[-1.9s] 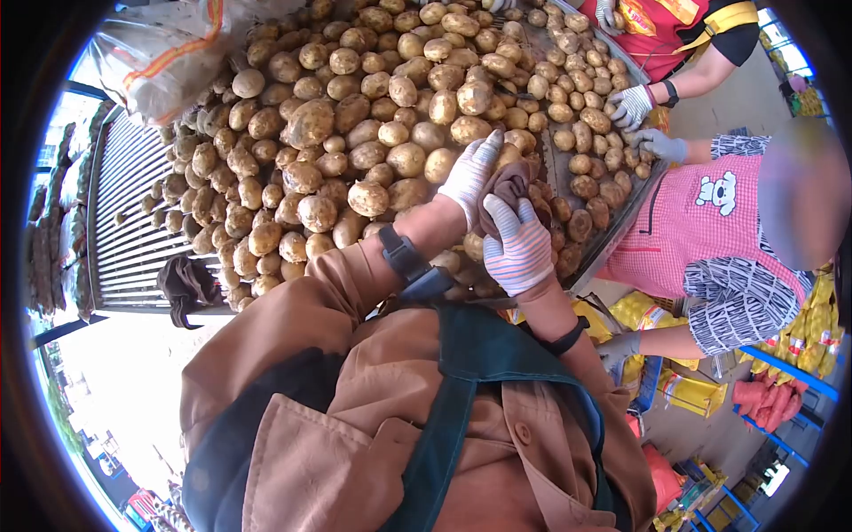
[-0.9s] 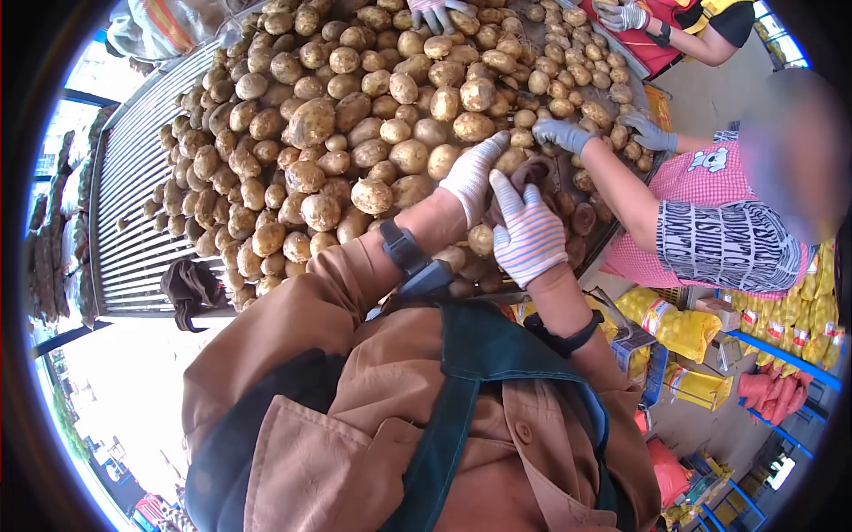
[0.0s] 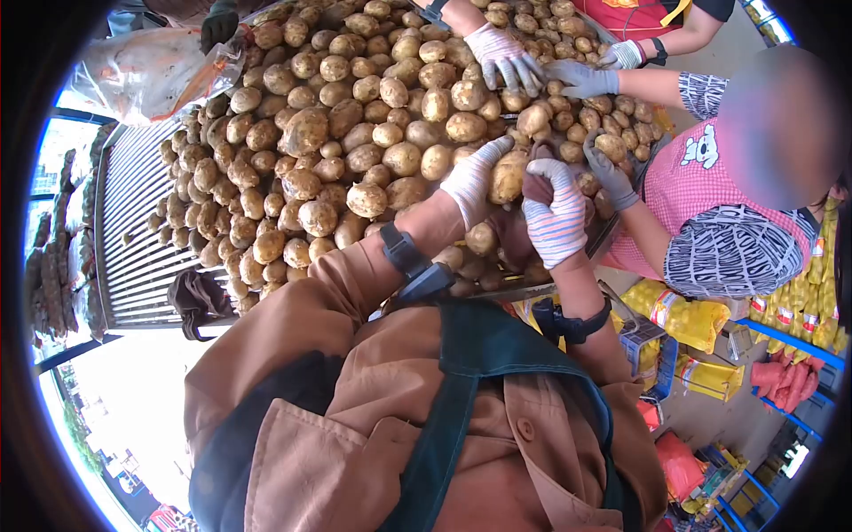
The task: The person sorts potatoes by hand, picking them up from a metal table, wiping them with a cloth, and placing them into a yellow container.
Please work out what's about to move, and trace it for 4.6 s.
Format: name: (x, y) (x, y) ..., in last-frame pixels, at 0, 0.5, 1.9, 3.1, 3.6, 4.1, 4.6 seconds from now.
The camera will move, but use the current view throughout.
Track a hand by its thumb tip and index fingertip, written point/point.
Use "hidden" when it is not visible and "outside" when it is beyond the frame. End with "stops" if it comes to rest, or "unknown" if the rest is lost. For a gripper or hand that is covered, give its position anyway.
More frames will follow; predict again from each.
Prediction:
brown wiping cloth: (532, 193) (529, 218) (535, 223) (467, 170) (521, 157) (507, 227) (525, 197)
oval yellow potato: (507, 177) (507, 156) hidden hidden hidden hidden hidden
plump yellow potato: hidden hidden hidden hidden (499, 168) (485, 144) (513, 172)
left hand: (509, 136)/(533, 153) (488, 117)/(522, 134) (511, 154)/(504, 138) (493, 170)/(492, 157) (480, 143)/(503, 147) (460, 120)/(496, 123) (494, 150)/(517, 150)
right hand: (530, 187)/(533, 170) (554, 234)/(557, 209) (573, 248)/(584, 229) (463, 191)/(479, 152) (515, 173)/(529, 155) (527, 205)/(537, 189) (545, 146)/(533, 137)

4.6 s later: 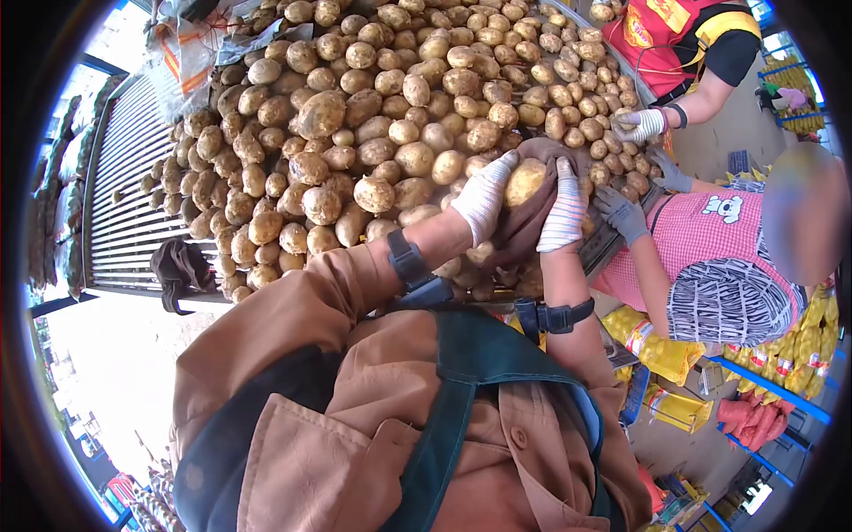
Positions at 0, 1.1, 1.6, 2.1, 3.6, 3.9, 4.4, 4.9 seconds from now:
brown wiping cloth: (535, 206) (518, 243) (530, 241) (547, 233) (523, 215) (539, 221) (541, 218) (537, 257)
plump yellow potato: (524, 182) (520, 186) (524, 213) (529, 203) (521, 170) (504, 162) (502, 149) (560, 202)
left hand: (510, 158)/(530, 162) (515, 180)/(530, 156) (524, 245)/(527, 167) (535, 236)/(542, 183) (515, 137)/(530, 153) (494, 124)/(522, 154) (491, 115)/(528, 137) (568, 177)/(579, 190)
right hand: (561, 160)/(549, 151) (559, 214)/(567, 197) (556, 186)/(546, 177) (555, 217)/(567, 195) (536, 185)/(546, 164) (569, 181)/(572, 164) (568, 219)/(578, 204) (566, 261)/(589, 254)

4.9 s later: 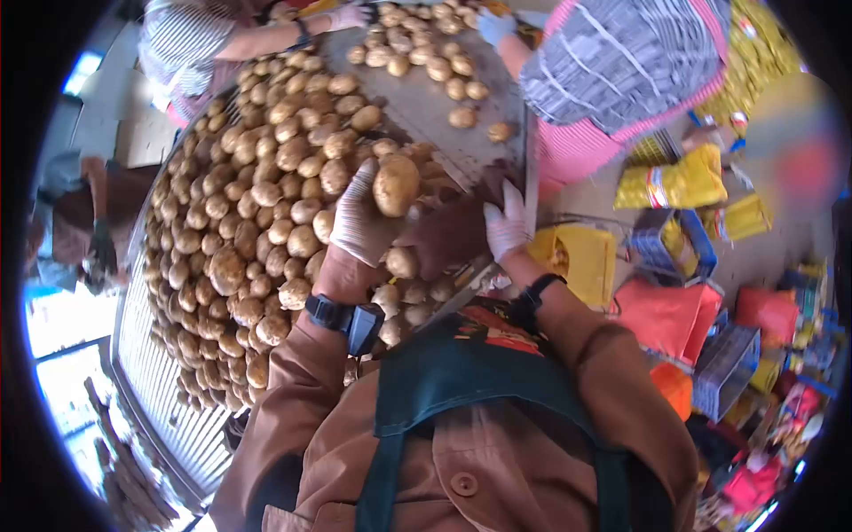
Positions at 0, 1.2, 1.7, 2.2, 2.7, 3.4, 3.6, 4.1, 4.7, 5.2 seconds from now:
brown wiping cloth: (459, 226) (452, 230) (462, 227) (342, 211) (356, 225) (355, 227) (381, 245) (355, 253) (327, 251) (348, 256)
round yellow potato: hidden hidden (359, 158) (364, 222) (343, 242) (331, 233) (307, 249) (332, 235) (348, 256) (349, 251)
left hand: (374, 163)/(408, 156) (394, 190)/(386, 171) (331, 143)/(364, 136) (350, 197)/(360, 181) (339, 220)/(348, 202) (300, 222)/(339, 203) (285, 248)/(310, 218) (303, 225)/(341, 208) (313, 224)/(354, 209) (325, 229)/(352, 219)
right hand: (487, 206)/(504, 180) (495, 210)/(500, 183) (500, 205)/(514, 180) (384, 211)/(350, 186) (398, 237)/(370, 214) (369, 234)/(338, 208) (381, 219)/(364, 186) (368, 257)/(338, 234) (350, 254)/(315, 241) (355, 273)/(333, 251)

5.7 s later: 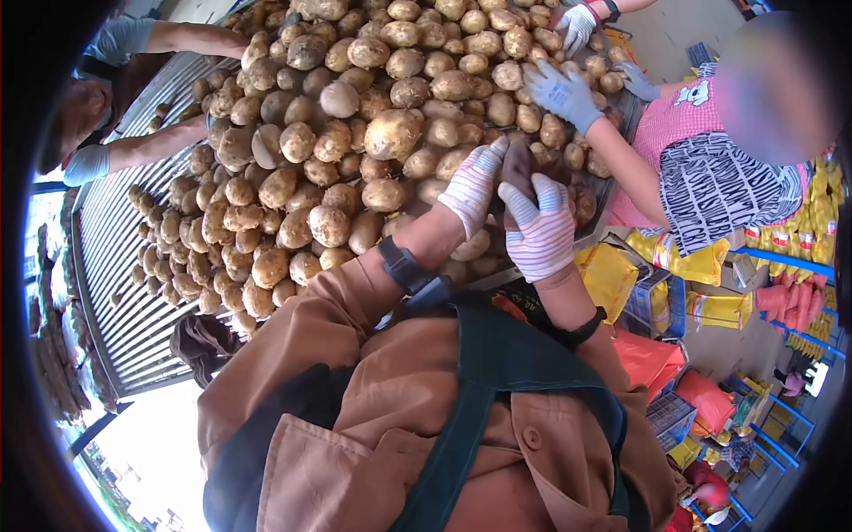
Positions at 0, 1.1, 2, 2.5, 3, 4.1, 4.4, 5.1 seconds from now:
brown wiping cloth: (519, 170) (538, 203) (568, 204) (555, 200) (560, 202) (596, 280) (592, 284) (567, 232)
large mottled potato: (393, 134) (393, 134) (462, 125) hidden hidden hidden hidden (464, 138)
dull brown potato: hidden hidden hidden hidden hidden (635, 447) (573, 530) hidden
left hand: (495, 142)/(515, 147) (650, 267)/(639, 264) (470, 158)/(450, 88) (533, 113)/(510, 91) (534, 119)/(521, 89) (621, 440)/(639, 404) (615, 479)/(632, 458) (529, 128)/(529, 109)
right hand: (511, 210)/(504, 186) (551, 223)/(564, 209) (601, 213)/(616, 188) (571, 208)/(583, 192) (576, 214)/(590, 200) (591, 300)/(595, 287) (584, 305)/(588, 297) (588, 239)/(603, 226)

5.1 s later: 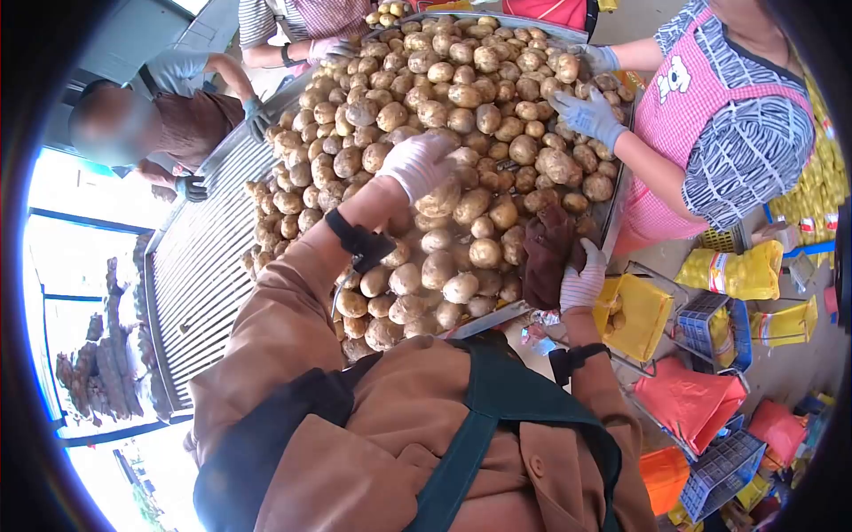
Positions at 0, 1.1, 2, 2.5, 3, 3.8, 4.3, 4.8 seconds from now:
brown wiping cloth: (547, 255) (547, 253) (491, 222) (484, 187) (493, 236) (468, 193) (484, 207) (511, 224)
smooth tan potato: hidden (506, 130) (461, 172) (470, 180) (479, 189) (453, 200) (452, 203) (469, 171)
left hand: (456, 162)/(456, 147) (497, 100)/(525, 126) (434, 153)/(482, 159) (462, 167)/(495, 167) (467, 172)/(471, 153) (451, 214)/(468, 161) (451, 232)/(438, 153) (455, 166)/(481, 155)
right hand: (573, 259)/(583, 241) (574, 255)/(585, 237) (509, 211)/(506, 190) (486, 222)/(473, 205) (497, 212)/(500, 175) (490, 214)/(467, 175) (512, 210)/(483, 176) (518, 242)/(505, 222)

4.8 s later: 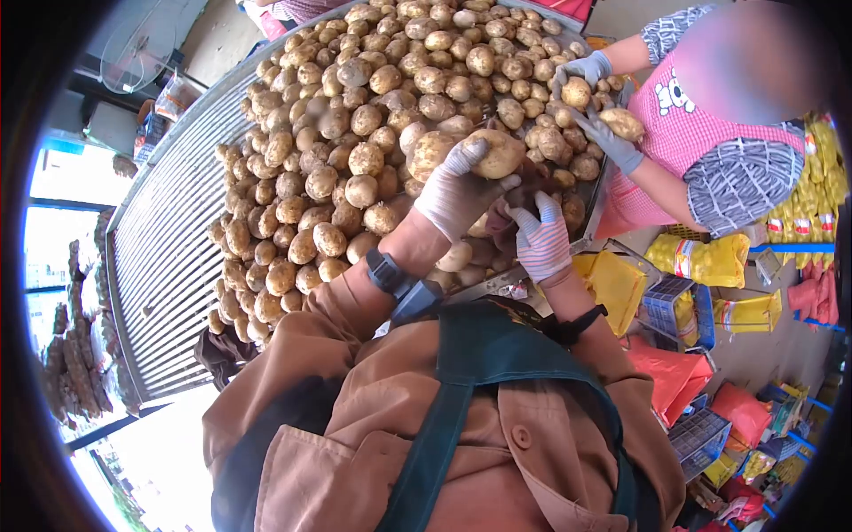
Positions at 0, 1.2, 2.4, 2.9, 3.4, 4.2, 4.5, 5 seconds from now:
brown wiping cloth: (519, 206) (537, 203) (464, 132) (464, 148) (449, 158) (494, 199) (493, 183) (519, 183)
round speckled potato: hidden hidden hidden hidden (451, 177) (453, 174) (455, 177) (470, 178)
left hand: (484, 147)/(504, 136) (511, 111)/(512, 99) (454, 118)/(484, 129) (439, 124)/(475, 126) (428, 132)/(469, 134) (428, 152)/(476, 163) (449, 191)/(467, 144) (479, 217)/(461, 133)
right hand: (524, 225)/(514, 205) (564, 218)/(576, 197) (482, 185)/(461, 168) (480, 194)/(460, 167) (481, 180)/(450, 147) (498, 204)/(492, 165) (501, 203)/(509, 157) (531, 184)/(521, 150)

